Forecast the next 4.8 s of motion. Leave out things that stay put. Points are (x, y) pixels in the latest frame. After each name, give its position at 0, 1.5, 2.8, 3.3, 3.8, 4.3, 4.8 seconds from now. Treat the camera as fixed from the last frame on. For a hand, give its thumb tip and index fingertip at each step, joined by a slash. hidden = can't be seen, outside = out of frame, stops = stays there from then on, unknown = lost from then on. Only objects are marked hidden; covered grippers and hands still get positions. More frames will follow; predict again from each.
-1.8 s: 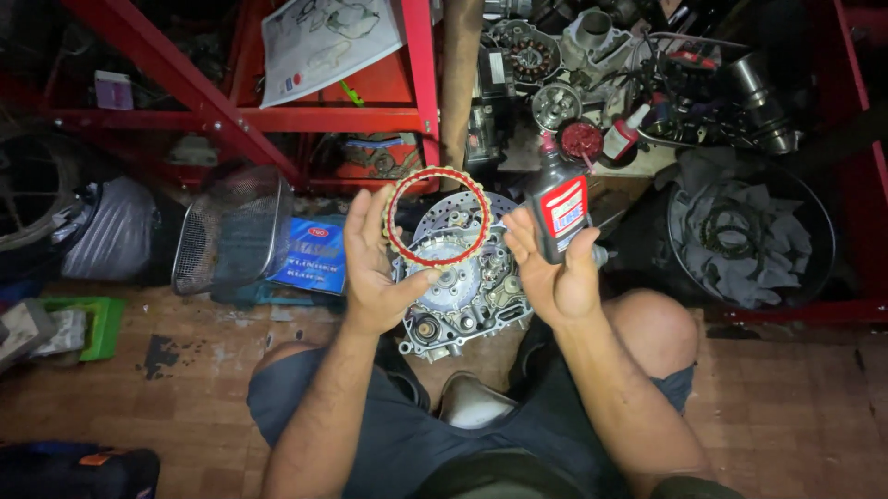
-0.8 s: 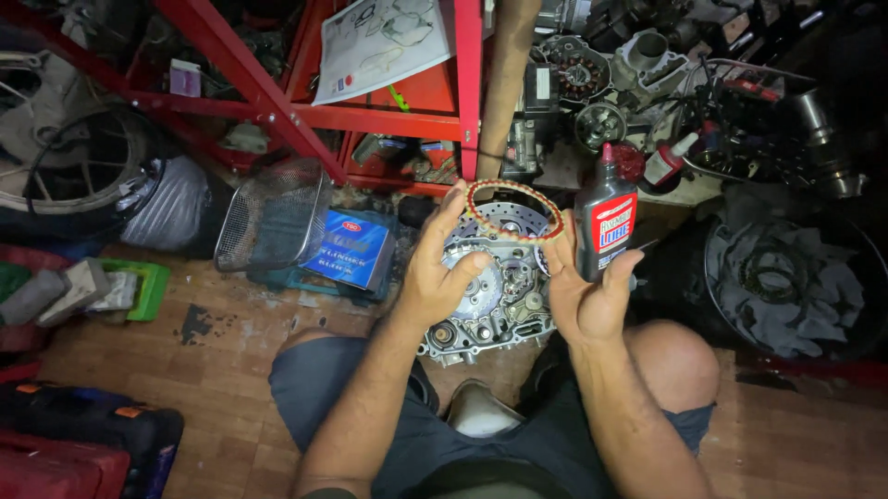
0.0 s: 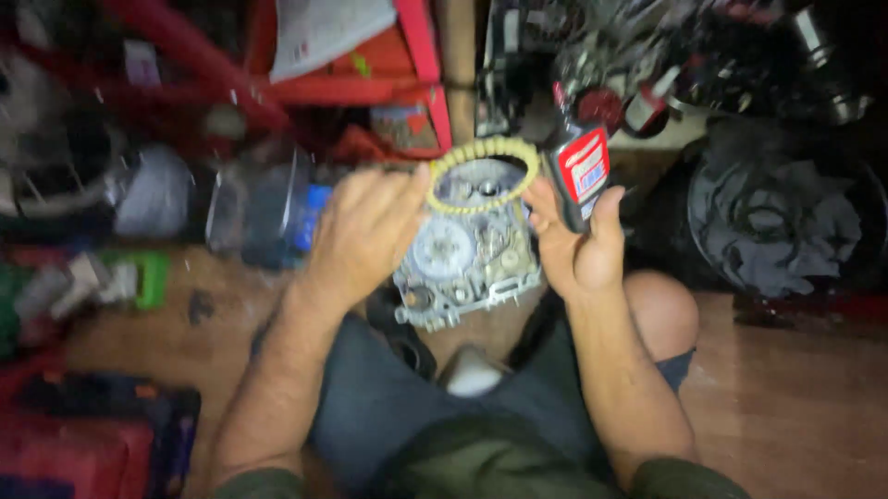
yellow clutch friction plate: (481, 176) (445, 245) (437, 244) stops
black assembly lube bottle with red label: (579, 166) (484, 256) (497, 211) (465, 205) (449, 205) stops
left hand: (422, 212)/(426, 187) (397, 280)/(405, 243) (395, 282)/(394, 212) (412, 288)/(407, 215) stops
right hand: (622, 196)/(551, 179) (499, 258)/(509, 256) (493, 229)/(514, 187) (459, 217)/(490, 181) (441, 220)/(471, 182) (440, 222)/(469, 189) (442, 220)/(474, 190)

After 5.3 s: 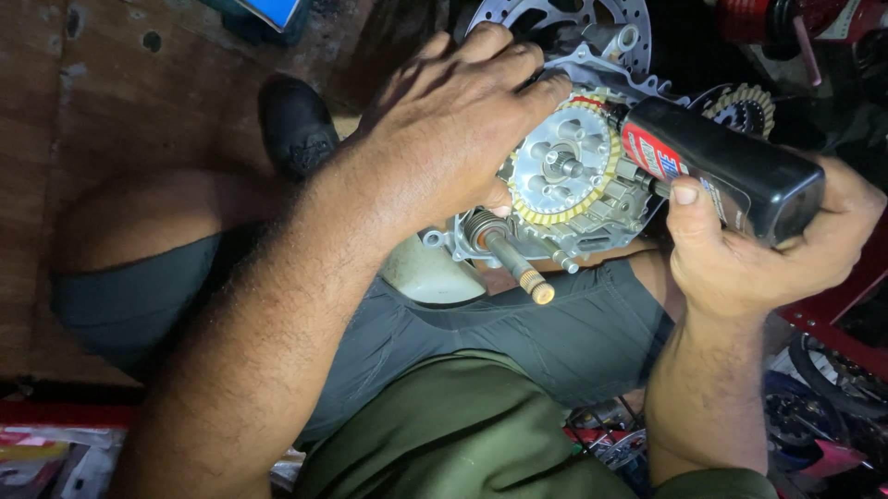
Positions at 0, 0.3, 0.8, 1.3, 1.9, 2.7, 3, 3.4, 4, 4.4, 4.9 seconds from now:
black assembly lube bottle with red label: (716, 166) (717, 170) (714, 178) (708, 190) (699, 209) (683, 228) (673, 232) (665, 237) (655, 237) (646, 234) (633, 224)
left hand: (486, 207)/(561, 88) (482, 208)/(556, 92) (492, 210)/(547, 93) (492, 203)/(541, 100) (494, 207)/(540, 103) (495, 208)/(549, 89) stops
right hand: (682, 181)/(791, 173) (682, 179)/(793, 177) (680, 183)/(796, 176) (680, 186)/(786, 189) (670, 204)/(771, 212) (654, 223)/(749, 228) (643, 234)/(745, 232) (638, 237)/(737, 233) (629, 243)/(727, 229) (621, 240)/(714, 221) (609, 237)/(702, 211)

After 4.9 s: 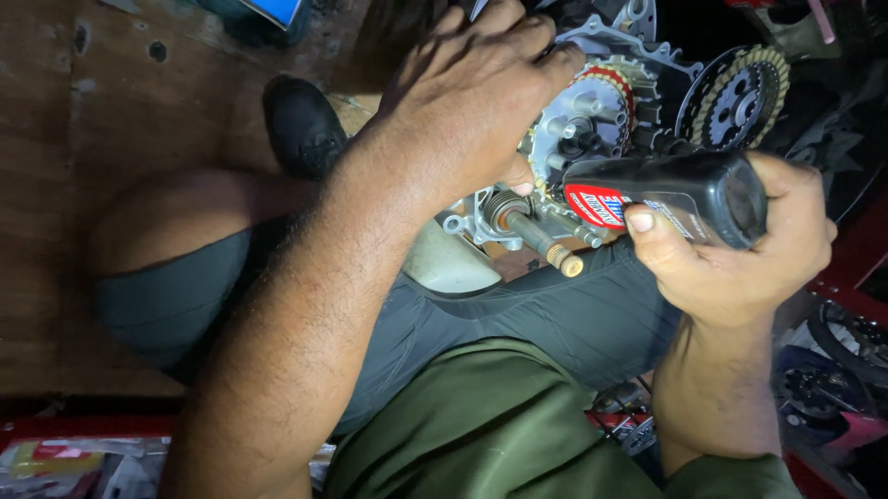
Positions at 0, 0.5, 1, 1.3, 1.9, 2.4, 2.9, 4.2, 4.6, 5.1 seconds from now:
black assembly lube bottle with red label: (659, 195) (648, 184) (645, 170) (647, 161) (660, 140) (675, 126) (700, 114) outside outside outside
left hand: (514, 187)/(567, 67) (512, 191)/(571, 64) (515, 197)/(573, 62) (513, 199)/(574, 59) (513, 192)/(571, 53) (510, 193)/(569, 51) (512, 186)/(573, 55) (518, 158)/(576, 12) outside outside
right hand: (636, 210)/(730, 176) (623, 200)/(718, 167) (619, 183)/(717, 151) (624, 174)/(720, 142) (643, 152)/(738, 127) (654, 144)/(755, 119) (679, 128)/(783, 108) outside outside/(868, 110) outside

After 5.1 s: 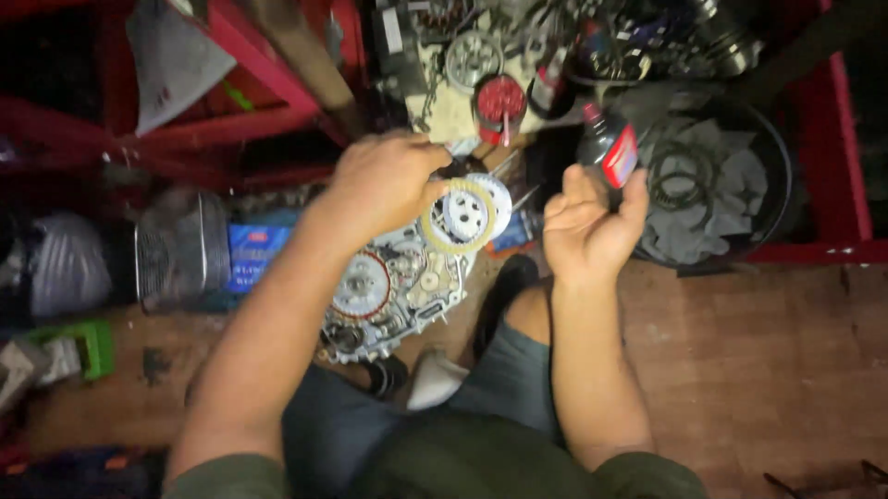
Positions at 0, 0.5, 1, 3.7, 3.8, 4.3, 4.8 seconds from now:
black assembly lube bottle with red label: (609, 148) (615, 155) (689, 150) hidden hidden hidden hidden
stack of yellow clutch plates: (458, 216) (459, 223) (472, 218) (494, 323) (496, 325) (552, 324) (507, 283)
toothed steel clutch ring: hidden hidden hidden hidden (415, 365) (387, 372) (339, 318)
left hand: (447, 187)/(441, 168) (444, 214)/(432, 203) (467, 221)/(459, 206) unknown
right hand: (645, 176)/(597, 175) (654, 178)/(604, 174) (688, 193)/(653, 173) (484, 305)/(468, 338) (479, 311)/(451, 336) (444, 346)/(451, 343) (390, 292)/(398, 309)

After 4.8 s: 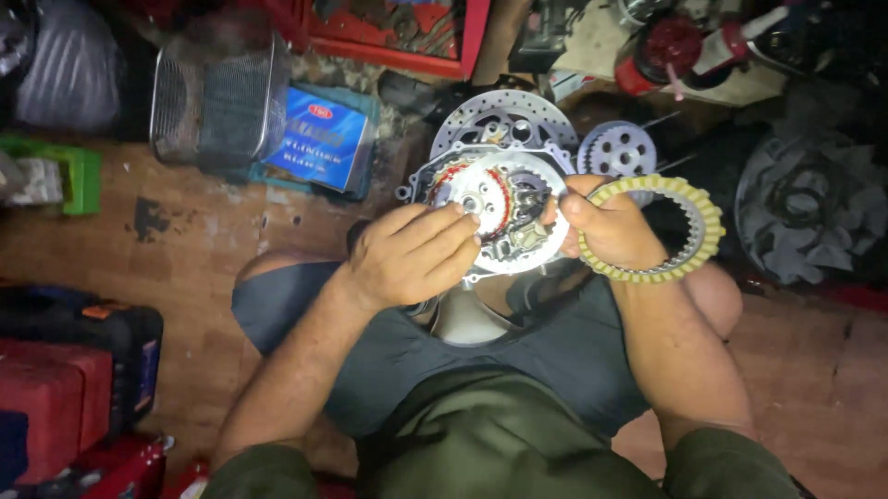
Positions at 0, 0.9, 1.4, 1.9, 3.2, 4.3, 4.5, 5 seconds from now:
stack of yellow clutch plates: (648, 229) (612, 173) (617, 171) (616, 170) (502, 277) (504, 268) stops
toothed steel clutch ring: (509, 212) (475, 174) (483, 172) (481, 160) (474, 205) stops
left hand: (476, 246)/(478, 243) (439, 184)/(433, 171) (440, 179)/(439, 166) (430, 168)/(428, 156) (436, 201)/(437, 189) (441, 212)/(447, 192) (440, 212)/(445, 193) (439, 209)/(437, 198)
right hand: (567, 200)/(554, 222) (510, 156)/(511, 170) (532, 138)/(526, 149) (524, 129)/(523, 135) (512, 235)/(494, 238) (519, 227)/(500, 232) (519, 227)/(500, 229) (525, 239)/(496, 225)

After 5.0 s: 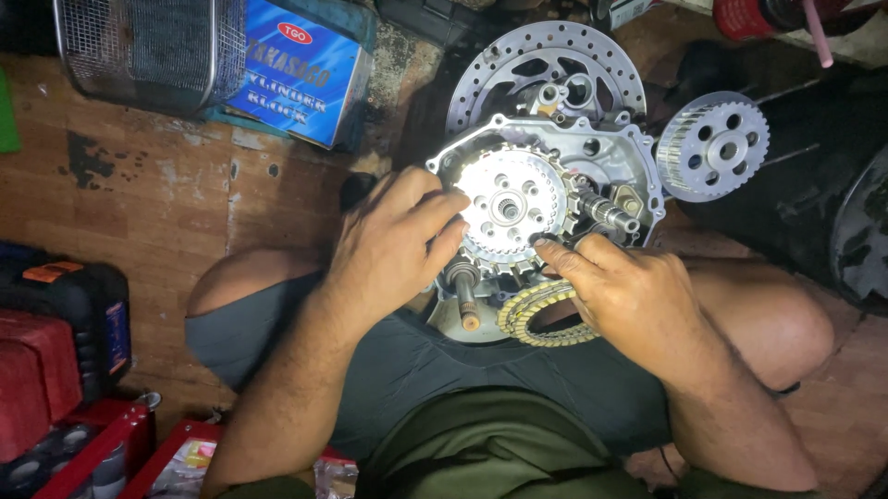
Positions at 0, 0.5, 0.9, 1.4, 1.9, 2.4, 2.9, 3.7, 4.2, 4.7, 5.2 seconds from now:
stack of yellow clutch plates: (554, 313) (553, 310) (553, 308) (557, 313) (696, 338) (728, 305) (755, 324) (796, 312) (712, 318) (746, 323) (630, 331)
left hand: (465, 224)/(464, 208) (466, 225)/(455, 219) (466, 221)/(457, 216) (462, 225)/(459, 211) (422, 213)/(427, 184) (419, 202)/(419, 171) (476, 220)/(485, 196) (485, 234)/(500, 178) (492, 238)/(504, 175) (486, 231)/(493, 176) (486, 231)/(494, 174)
right hand: (579, 270)/(542, 249) (573, 275)/(546, 246) (574, 275)/(546, 244) (580, 283)/(548, 253) (665, 277)/(603, 256) (686, 237)/(623, 238) (702, 238)/(651, 239) (738, 220)/(700, 222) (681, 247)/(667, 248) (694, 246)/(650, 262) (587, 278)/(581, 249)

